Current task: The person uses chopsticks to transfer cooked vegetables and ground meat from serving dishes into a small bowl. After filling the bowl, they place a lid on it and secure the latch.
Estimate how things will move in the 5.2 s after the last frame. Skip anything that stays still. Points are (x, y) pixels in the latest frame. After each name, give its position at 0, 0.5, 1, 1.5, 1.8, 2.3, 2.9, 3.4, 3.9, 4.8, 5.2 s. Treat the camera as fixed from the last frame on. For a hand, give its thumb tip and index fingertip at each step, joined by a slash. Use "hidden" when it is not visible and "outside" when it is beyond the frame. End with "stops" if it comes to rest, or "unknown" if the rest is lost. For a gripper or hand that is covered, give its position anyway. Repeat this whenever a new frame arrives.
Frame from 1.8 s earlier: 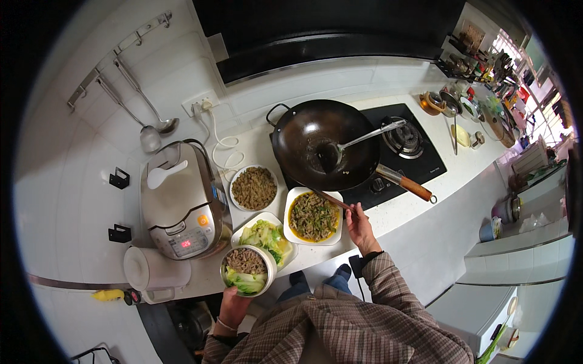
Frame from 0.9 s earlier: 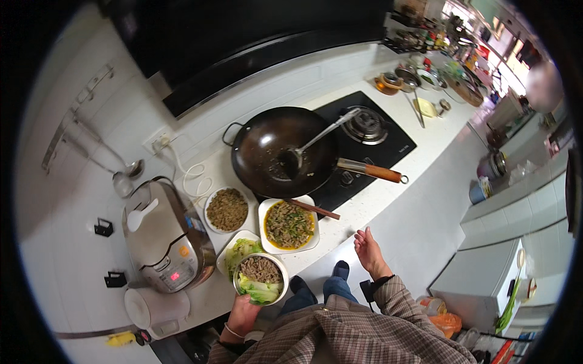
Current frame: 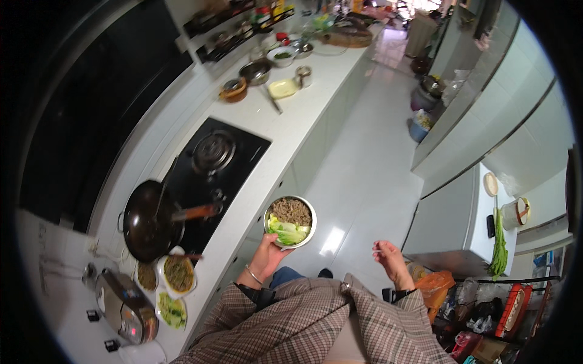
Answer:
round cream food bowl: (290, 222) (347, 158) (439, 163) (480, 163) (487, 170) (494, 180) stops
round cream lid with flap: hidden (492, 183) (492, 183) (490, 183) (507, 196) (508, 187) (468, 138) (472, 142) (498, 165) (483, 145) (491, 115)
left hand: (275, 235)/(284, 224) (324, 164)/(330, 162) (420, 160)/(418, 164) (466, 161)/(461, 166) (476, 168)/(472, 169) (481, 176)/(472, 175) (442, 127)/(439, 137) (461, 136)/(460, 139) (486, 159)/(484, 162) (468, 143)/(471, 152) (478, 107)/(473, 98)
right hand: (380, 242)/(373, 244) (387, 213)/(382, 213) (471, 211)/(470, 210) (481, 193)/(480, 194) (495, 210)/(497, 208) (497, 205)/(497, 202) (470, 150)/(466, 146) (470, 153)/(465, 150) (497, 175)/(500, 176) (478, 163)/(483, 153) (488, 135)/(494, 129)

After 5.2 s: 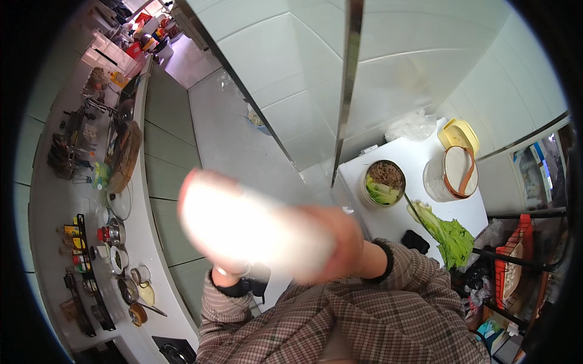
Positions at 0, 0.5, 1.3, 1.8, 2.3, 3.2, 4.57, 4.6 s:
round cream lid with flap: (251, 227) (267, 207) (254, 209) (252, 212) (254, 213) (249, 210) (240, 208) (240, 208)
left hand: (230, 203)/(215, 179) (245, 208)/(265, 201) (236, 219)/(236, 204) (240, 223)/(233, 206) (247, 228)/(230, 203) (249, 223)/(227, 198) (240, 225)/(223, 197) (240, 224)/(222, 197)
right hand: (287, 245)/(292, 205) (274, 228)/(267, 217) (260, 209)/(256, 194) (267, 245)/(250, 228) (263, 230)/(255, 194) (255, 211)/(266, 197) (255, 227)/(247, 225) (256, 225)/(246, 223)

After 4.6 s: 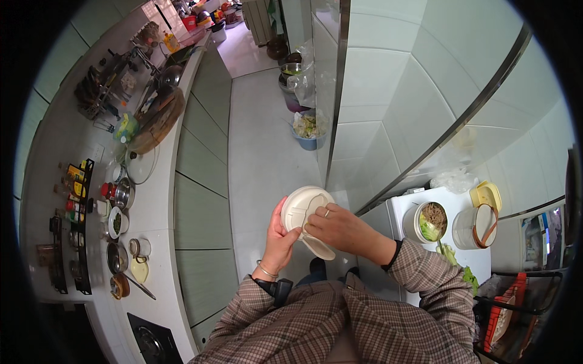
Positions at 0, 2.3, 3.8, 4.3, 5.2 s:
round cream lid with flap: (307, 212) (255, 200) (317, 233) (323, 243) (419, 217)
left hand: (301, 229)/(285, 196) (256, 204)/(247, 197) (308, 236)/(302, 227) (318, 245)/(317, 231) (413, 203)/(409, 193)
right hand: (320, 234)/(314, 229) (319, 212)/(319, 210) (324, 225)/(336, 200) (339, 236)/(340, 221) (436, 221)/(437, 210)

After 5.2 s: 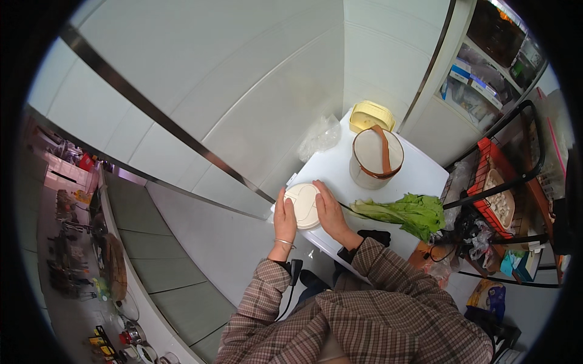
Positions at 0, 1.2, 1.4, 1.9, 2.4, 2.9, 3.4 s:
left hand: (287, 199)/(284, 190) (315, 234)/(281, 200) (322, 228)/(284, 197) stops
right hand: (319, 196)/(316, 184) (322, 228)/(285, 203) (317, 229)/(288, 196) (326, 221)/(291, 192) (327, 219)/(289, 196) (325, 228)/(288, 200) (315, 232)/(293, 197)

